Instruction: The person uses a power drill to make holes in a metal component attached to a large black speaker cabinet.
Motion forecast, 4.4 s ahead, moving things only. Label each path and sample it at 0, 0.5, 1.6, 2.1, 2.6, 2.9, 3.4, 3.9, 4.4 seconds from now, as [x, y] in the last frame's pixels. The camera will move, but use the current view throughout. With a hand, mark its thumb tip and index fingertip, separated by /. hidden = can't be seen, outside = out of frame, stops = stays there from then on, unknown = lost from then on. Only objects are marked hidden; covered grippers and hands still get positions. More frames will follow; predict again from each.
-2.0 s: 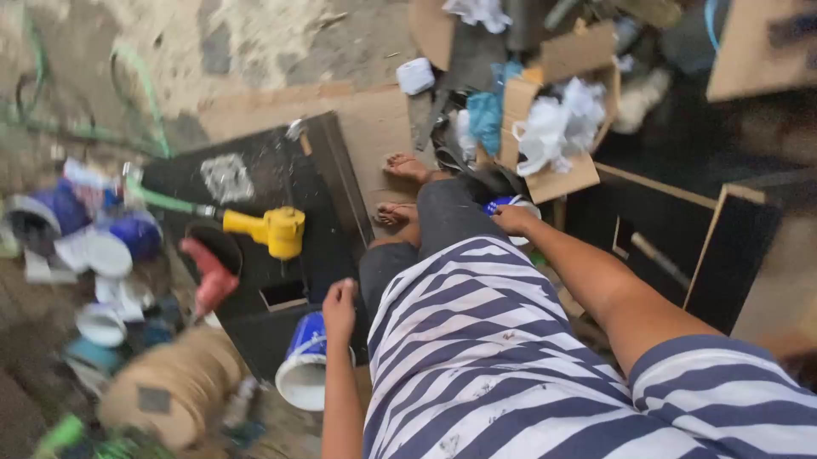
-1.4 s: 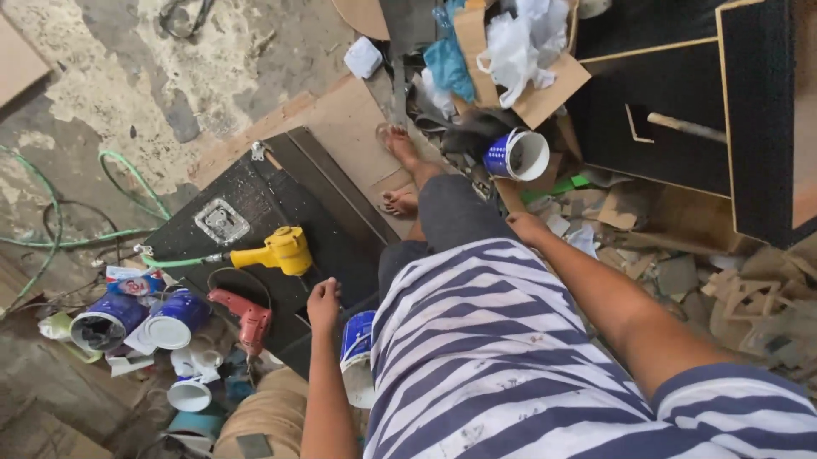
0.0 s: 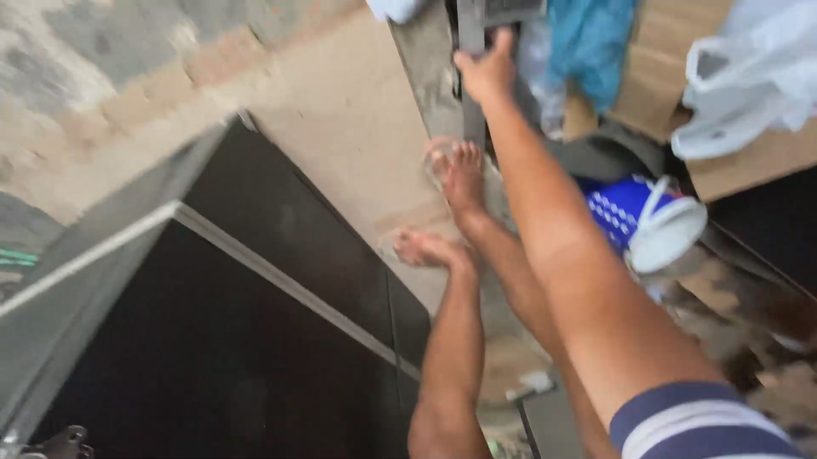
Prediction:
black tape measure: hidden hidden hidden hidden hidden [498, 395] outside hidden hidden
metal try square: [477, 26] [487, 11] [463, 16] [515, 15] outside outside outside stops
left hand: [399, 232]/[402, 235] [403, 234]/[394, 240] [405, 235]/[397, 242] [409, 231]/[400, 238] [418, 322]/[409, 326] outside outside unknown
right hand: [458, 55]/[490, 36] [453, 63]/[478, 40] [430, 52]/[443, 50] [485, 7]/[499, 5] [478, 137]/[491, 118] [489, 407]/[489, 371] outside unknown

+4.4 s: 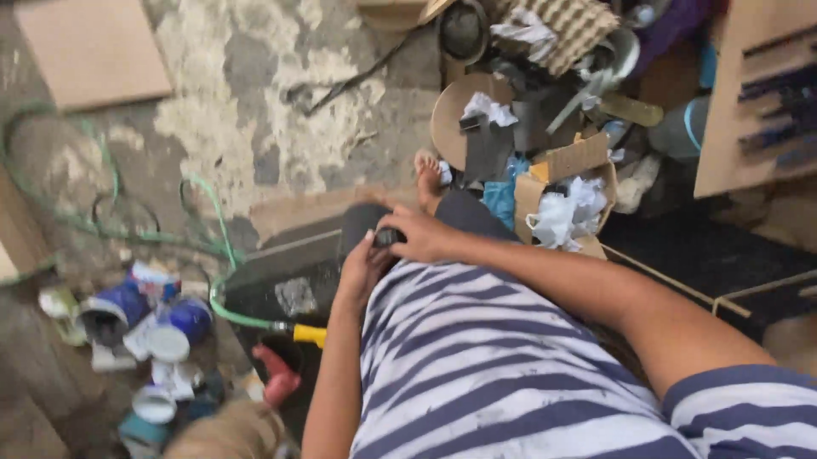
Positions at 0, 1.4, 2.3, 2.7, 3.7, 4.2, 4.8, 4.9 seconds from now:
black tape measure: [387, 237] [191, 259] [232, 276] [255, 296] [259, 288] [278, 299] [288, 290] hidden
left hand: [375, 231]/[384, 231] [207, 253]/[230, 250] [293, 251]/[302, 243] [373, 249]/[375, 246] [351, 259]/[354, 259] [335, 270]/[347, 270] [323, 29]/[309, 9] outside
right hand: [389, 245]/[376, 228] [206, 264]/[210, 269] [237, 266]/[234, 264] [262, 288]/[265, 294] [251, 280]/[252, 290] [286, 298]/[283, 308] [291, 283]/[295, 298] [296, 272]/[292, 286]

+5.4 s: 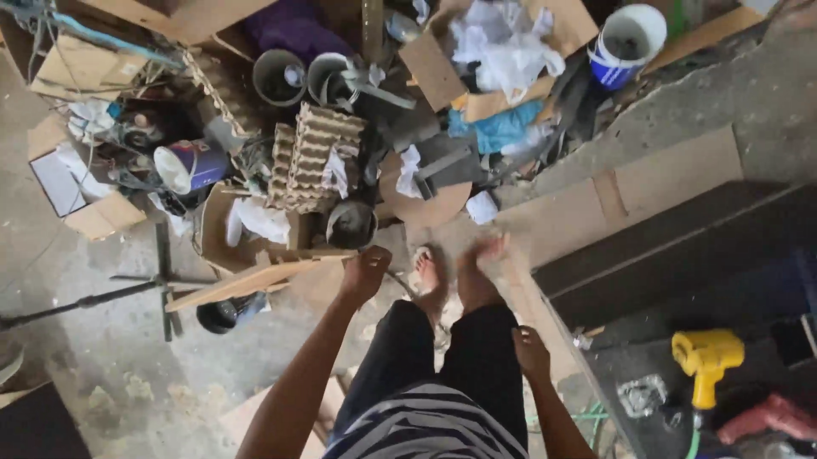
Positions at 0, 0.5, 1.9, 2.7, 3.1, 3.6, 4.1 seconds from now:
black angle trim piece: hidden hidden hidden hidden [411, 17] [529, 94] [616, 190]
black angle trim piece: hidden hidden hidden hidden hidden [470, 79] [598, 153]
left hand: [386, 259]/[390, 258] [354, 115]/[351, 127] [410, 110]/[407, 113] [403, 62]/[399, 69] [396, 11]/[388, 22] [482, 66]/[484, 67] [594, 143]/[600, 137]
right hand: [517, 328]/[522, 328] [553, 284]/[553, 289] [477, 134]/[484, 146] [479, 160]/[487, 168] [444, 128]/[446, 130] [526, 104]/[534, 96] [636, 179]/[616, 189]

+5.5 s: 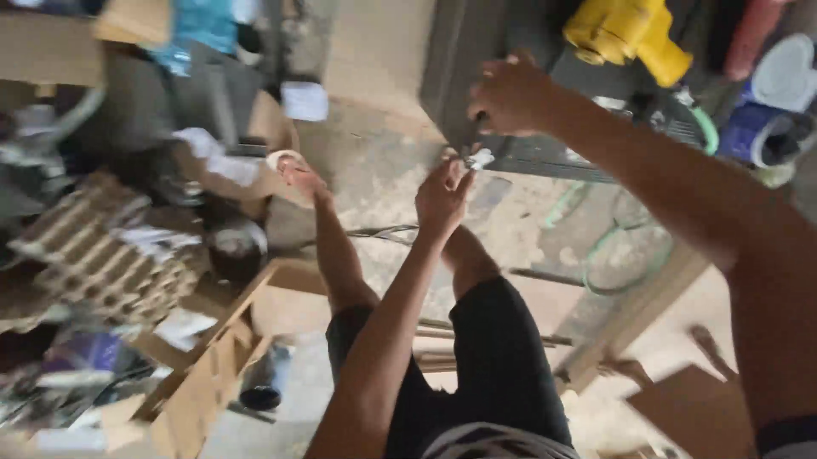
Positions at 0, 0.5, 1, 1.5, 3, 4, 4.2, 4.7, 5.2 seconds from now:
red power drill: [753, 36] [753, 36] [753, 36] [753, 36] [753, 36] outside outside [739, 275] [761, 242]
black angle trim piece: [480, 121] [466, 144] [448, 146] hidden hidden hidden hidden hidden hidden
black angle trim piece: hidden hidden hidden [521, 221] [667, 172] hidden hidden hidden hidden
left hand: [468, 174]/[454, 158] [470, 164]/[457, 153] [446, 170]/[446, 166] [513, 191]/[512, 177] [630, 202]/[632, 191] [537, 209]/[534, 201] [581, 214]/[582, 208] [688, 147]/[705, 149] [673, 162]/[670, 164]
right hand: [477, 140]/[471, 123] [476, 135]/[465, 141] [460, 142]/[455, 138] [515, 222]/[510, 206] [665, 169]/[669, 167] [796, 35]/[807, 39] outside [736, 314]/[750, 263] [766, 280]/[777, 228]

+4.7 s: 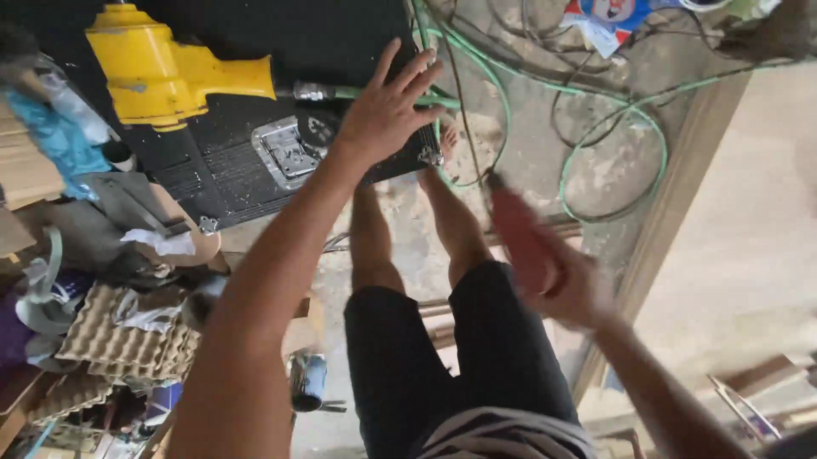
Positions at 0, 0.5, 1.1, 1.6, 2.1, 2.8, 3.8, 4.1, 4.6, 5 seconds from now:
red power drill: [526, 242] [468, 222] [441, 213] [442, 195] [447, 226] [439, 220] [525, 215] [557, 165] [533, 131] [548, 119]
left hand: [418, 115]/[441, 107] [428, 130]/[434, 130] [429, 137]/[431, 140] [424, 145]/[438, 146] [424, 133]/[425, 137] [423, 130]/[436, 138] [427, 124]/[431, 125] [430, 122]/[432, 121] [422, 125]/[418, 127] [421, 127]/[416, 128]
right hand: [527, 291]/[538, 222] [471, 271]/[481, 200] [428, 257]/[455, 188] [433, 235]/[452, 166] [435, 272]/[464, 211] [421, 264]/[451, 196] [529, 248]/[535, 197] [575, 161]/[553, 160] [554, 124]/[528, 137] [567, 110]/[541, 122]

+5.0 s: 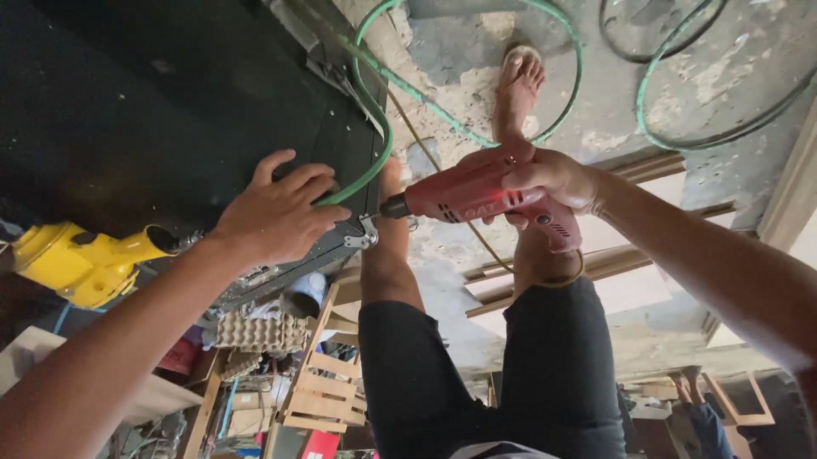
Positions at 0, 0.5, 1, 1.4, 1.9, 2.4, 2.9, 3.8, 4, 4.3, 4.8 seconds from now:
red power drill: [483, 189] [472, 183] [471, 177] [451, 178] [478, 168] [478, 171] [473, 173] stops
right hand: [500, 184]/[477, 191] [494, 179]/[474, 190] [493, 176]/[480, 185] [471, 179]/[457, 180] [515, 166]/[500, 184] [515, 171]/[488, 178] [509, 169]/[478, 177] [500, 173]/[454, 166] [498, 176]/[452, 169] [500, 171]/[475, 183] [503, 172]/[478, 184]

